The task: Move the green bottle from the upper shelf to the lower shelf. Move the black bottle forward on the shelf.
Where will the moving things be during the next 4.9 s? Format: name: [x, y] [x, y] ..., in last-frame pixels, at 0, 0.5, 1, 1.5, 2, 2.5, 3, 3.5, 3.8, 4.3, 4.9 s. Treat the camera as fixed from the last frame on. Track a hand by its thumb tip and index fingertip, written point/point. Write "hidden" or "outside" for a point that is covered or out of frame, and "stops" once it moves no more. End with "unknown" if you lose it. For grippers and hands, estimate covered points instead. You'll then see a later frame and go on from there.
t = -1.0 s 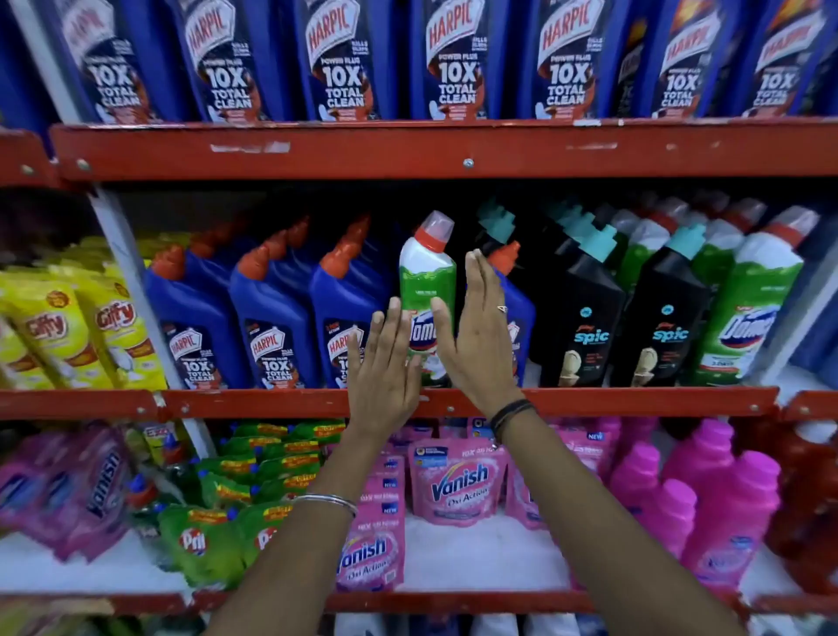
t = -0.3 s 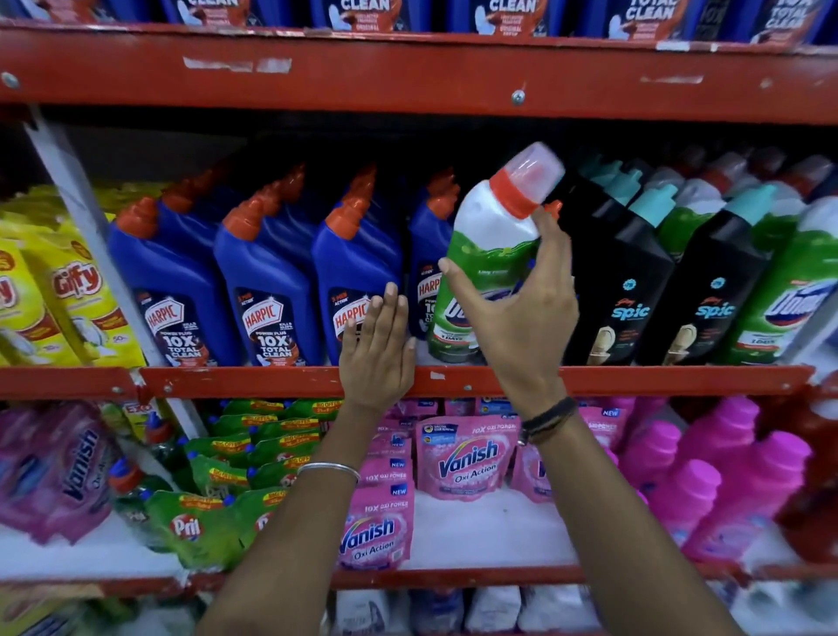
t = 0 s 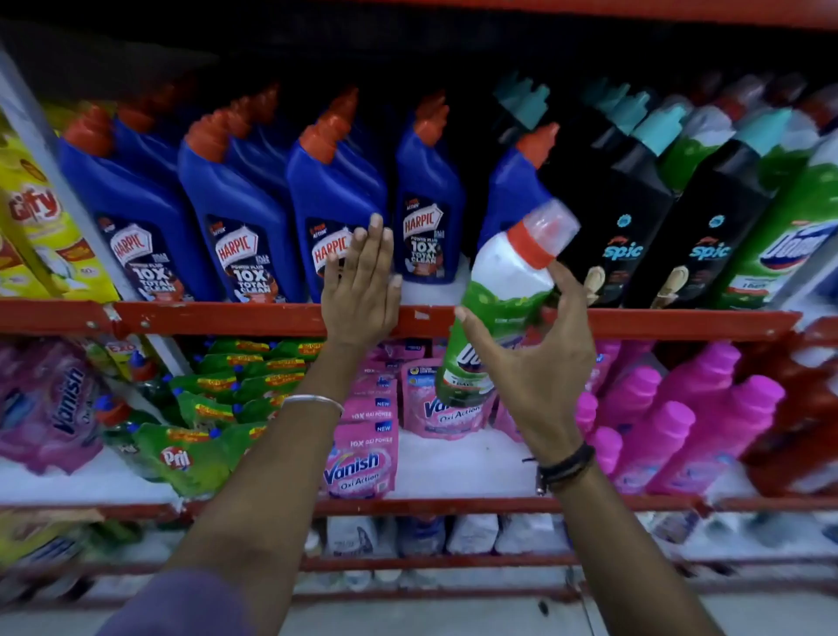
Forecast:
green and white Domex bottle: [500, 304] [470, 422] [471, 420] [469, 428] stops
blue Harpic bottle with orange cap: [515, 207] [515, 207] [515, 207] [518, 221] [444, 212] [435, 222] stops
black Spic bottle with teal cap: [707, 223] [707, 223] [707, 223] [707, 223] [707, 223] [707, 223] [707, 223] [734, 233] [702, 189] [531, 216] [524, 218]
left hand: [392, 269]/[379, 223] [393, 273]/[380, 228] [392, 270]/[379, 227] [390, 269]/[375, 223] [382, 267]/[361, 220] [383, 268]/[364, 221] stops
right hand: [465, 304]/[544, 262] [448, 424]/[487, 392] [446, 424]/[492, 392] [469, 265]/[559, 239] [402, 251]/[486, 224] [391, 260]/[477, 243] [664, 245]/[736, 253] [669, 252]/[769, 244] [619, 229]/[735, 209] [485, 240]/[570, 223] [495, 271]/[557, 258]

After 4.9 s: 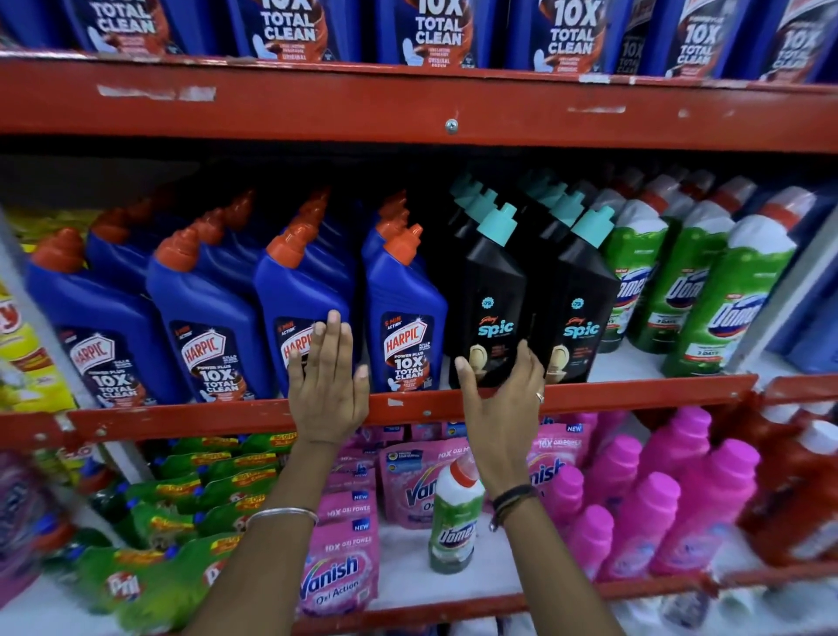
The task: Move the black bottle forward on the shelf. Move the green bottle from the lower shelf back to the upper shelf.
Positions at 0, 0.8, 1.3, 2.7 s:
green and white Domex bottle: [456, 515] [460, 506] [582, 392] [653, 288]
right hand: [463, 358]/[521, 340] [431, 536]/[471, 511] [537, 424]/[590, 391] [624, 308]/[679, 303]

